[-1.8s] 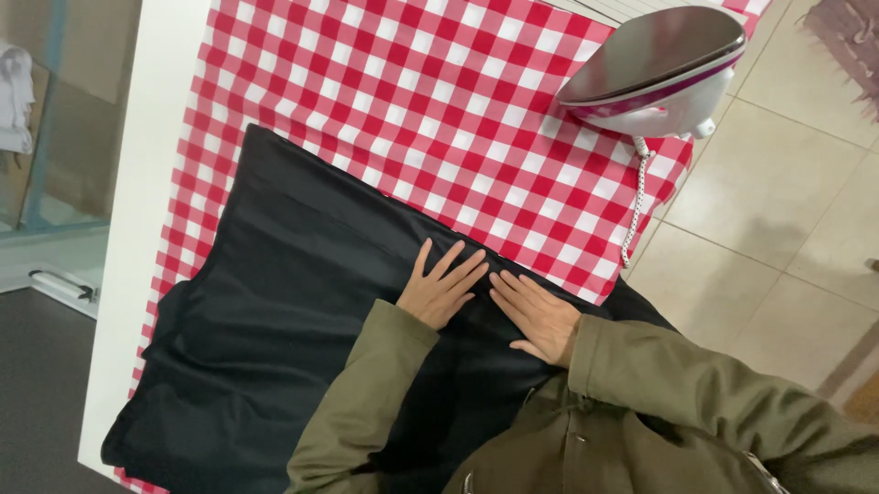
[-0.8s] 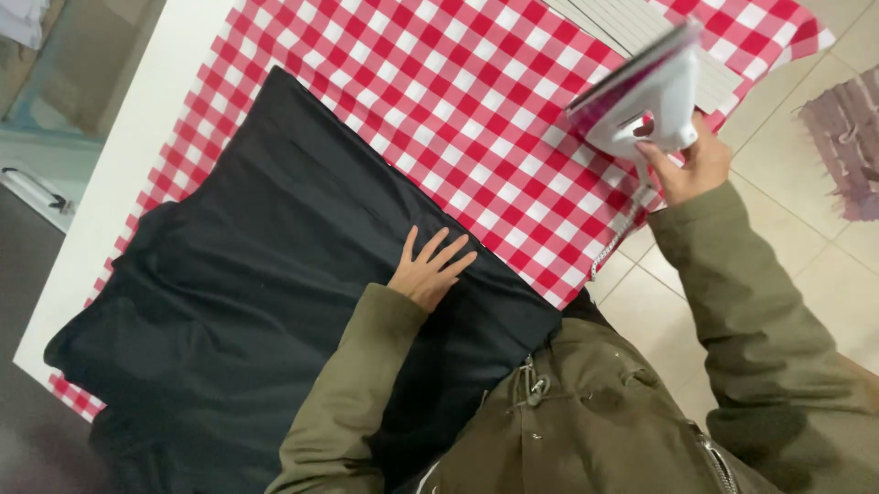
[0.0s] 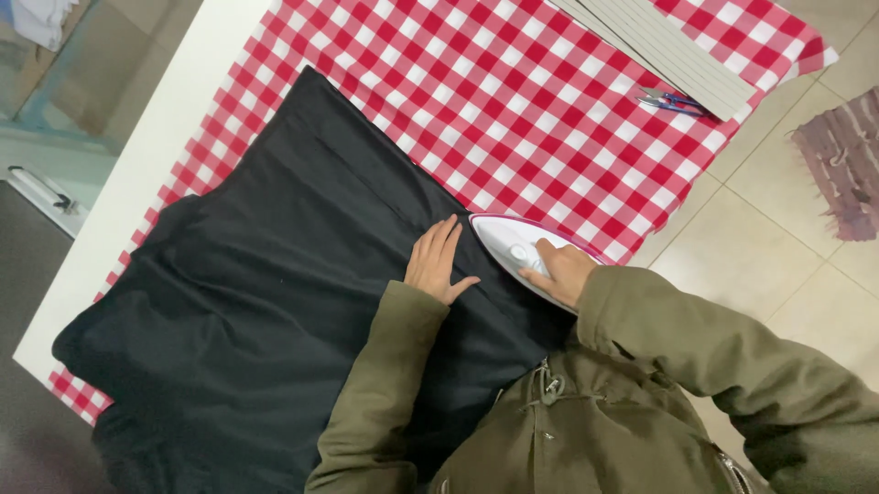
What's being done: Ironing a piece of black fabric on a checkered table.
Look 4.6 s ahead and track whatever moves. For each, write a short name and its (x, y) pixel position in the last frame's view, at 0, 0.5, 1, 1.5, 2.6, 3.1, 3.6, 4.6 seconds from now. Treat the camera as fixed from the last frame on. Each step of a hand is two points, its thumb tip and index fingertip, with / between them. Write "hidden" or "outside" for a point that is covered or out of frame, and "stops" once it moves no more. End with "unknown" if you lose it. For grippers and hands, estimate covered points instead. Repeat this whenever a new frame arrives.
white and purple steam iron: (533, 255) (523, 244) (522, 239) (488, 215) (477, 208) (470, 206) (469, 204) (462, 222)
left hand: (475, 281)/(458, 226) (451, 221)/(439, 190) (435, 202)/(430, 174) (430, 200)/(416, 166) (421, 203)/(410, 168) (422, 204)/(410, 169) (421, 207)/(408, 171) (381, 210)/(400, 172)
right hand: (522, 273)/(537, 250) (509, 260)/(529, 242) (508, 255)/(526, 235) (474, 226)/(497, 210) (463, 213)/(488, 203) (459, 211)/(483, 201) (457, 208)/(482, 199) (453, 227)/(474, 210)

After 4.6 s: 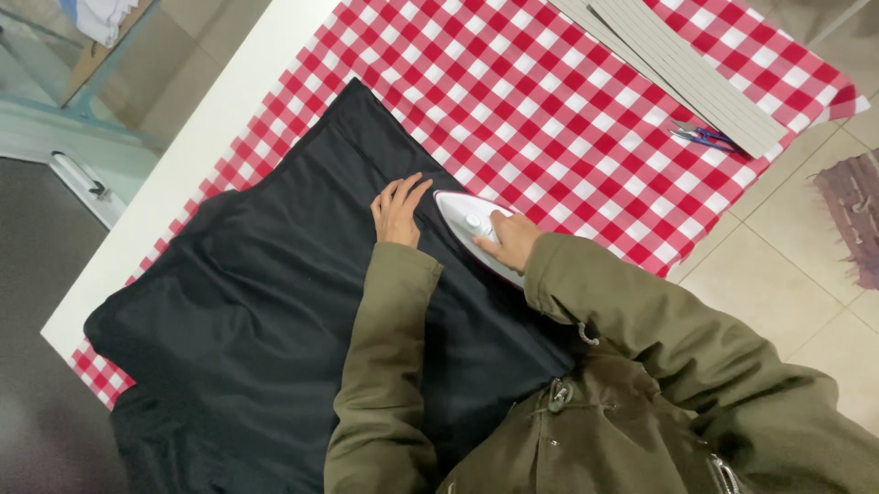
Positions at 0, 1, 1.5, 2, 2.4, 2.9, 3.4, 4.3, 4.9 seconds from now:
white and purple steam iron: (486, 232) (490, 213) (486, 207) (487, 210) (499, 248) (509, 240) (520, 285) (637, 123) (644, 154)
left hand: (406, 217)/(428, 182) (433, 196)/(429, 170) (432, 195)/(428, 167) (432, 194)/(429, 165) (428, 193)/(429, 165) (425, 192)/(429, 164) (426, 195)/(428, 168) (545, 293)/(552, 250) (539, 286)/(550, 247)
right hand: (474, 238)/(494, 225) (475, 216)/(497, 206) (471, 209)/(494, 202) (473, 214)/(495, 202) (485, 258)/(501, 241) (495, 247)/(513, 236) (506, 300)/(520, 283) (639, 173)/(648, 138) (644, 196)/(652, 165)

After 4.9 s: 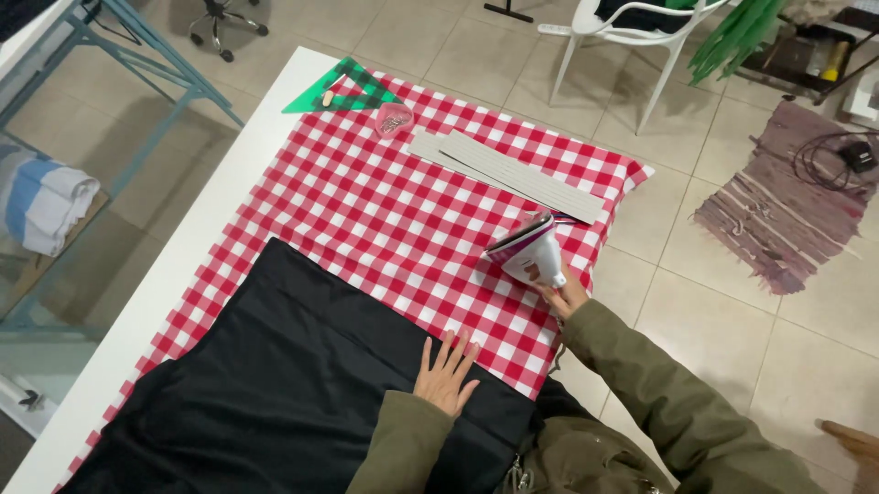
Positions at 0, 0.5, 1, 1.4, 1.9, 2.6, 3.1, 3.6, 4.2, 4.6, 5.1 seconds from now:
white and purple steam iron: (529, 252) (532, 237) (532, 237) (532, 237) (532, 237) (532, 237) (532, 237) (532, 237) (532, 237) (526, 240) (438, 329)
black fabric garment: (282, 405) (282, 405) (303, 409) (319, 422) outside (284, 450) (232, 412) (233, 394) (248, 407) stops
left hand: (478, 382)/(476, 343) (384, 388)/(356, 353) (360, 440)/(356, 429) (360, 432)/(354, 425) (424, 483)/(424, 482) (325, 293)/(302, 281) (325, 281)/(319, 280) (321, 277)/(312, 271) (372, 314)/(353, 293) (370, 314)/(353, 293) (359, 313)/(352, 294)
right hand: (540, 285)/(537, 260) (578, 311)/(585, 300) (551, 391)/(552, 382) (548, 391)/(549, 382) (619, 418)/(616, 413) (534, 389)/(530, 375) (376, 362)/(365, 316) (375, 359)/(369, 314) (484, 317)/(478, 312) (524, 279)/(524, 259) (441, 344)/(448, 328)

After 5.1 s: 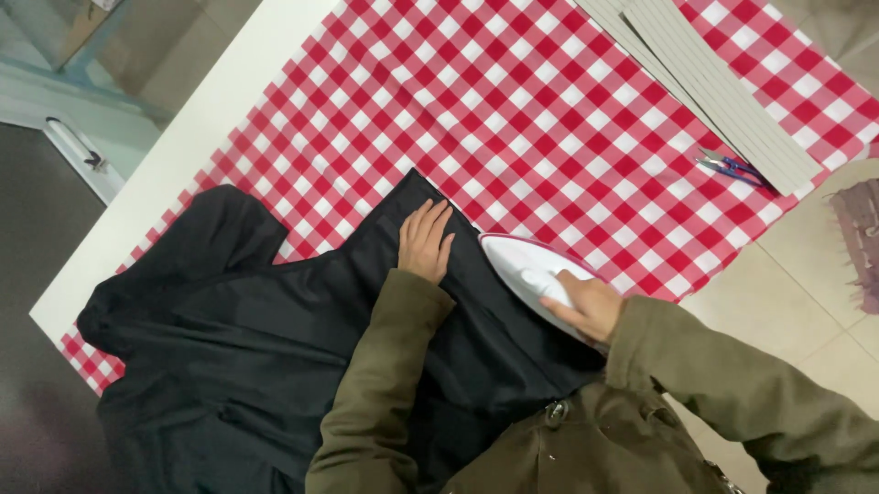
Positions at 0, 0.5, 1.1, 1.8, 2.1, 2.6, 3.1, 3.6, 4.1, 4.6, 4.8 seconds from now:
white and purple steam iron: (547, 283) (511, 266) (481, 245) (467, 217) (466, 223) (461, 223) (460, 219) (457, 216) (449, 214) stops
left hand: (451, 232)/(448, 208) (439, 222)/(433, 193) (414, 190)/(411, 168) (395, 206)/(383, 194) (394, 212)/(384, 200) (389, 214)/(383, 204) (389, 212)/(383, 202) (388, 208)/(382, 197) (383, 211)/(376, 201) stops
right hand: (546, 302)/(552, 279) (504, 279)/(519, 267) (471, 250)/(490, 247) (448, 215)/(471, 212) (445, 219)/(469, 216) (442, 218)/(462, 218) (440, 214)/(461, 210) (439, 209)/(459, 207) (434, 207)/(455, 205) stops

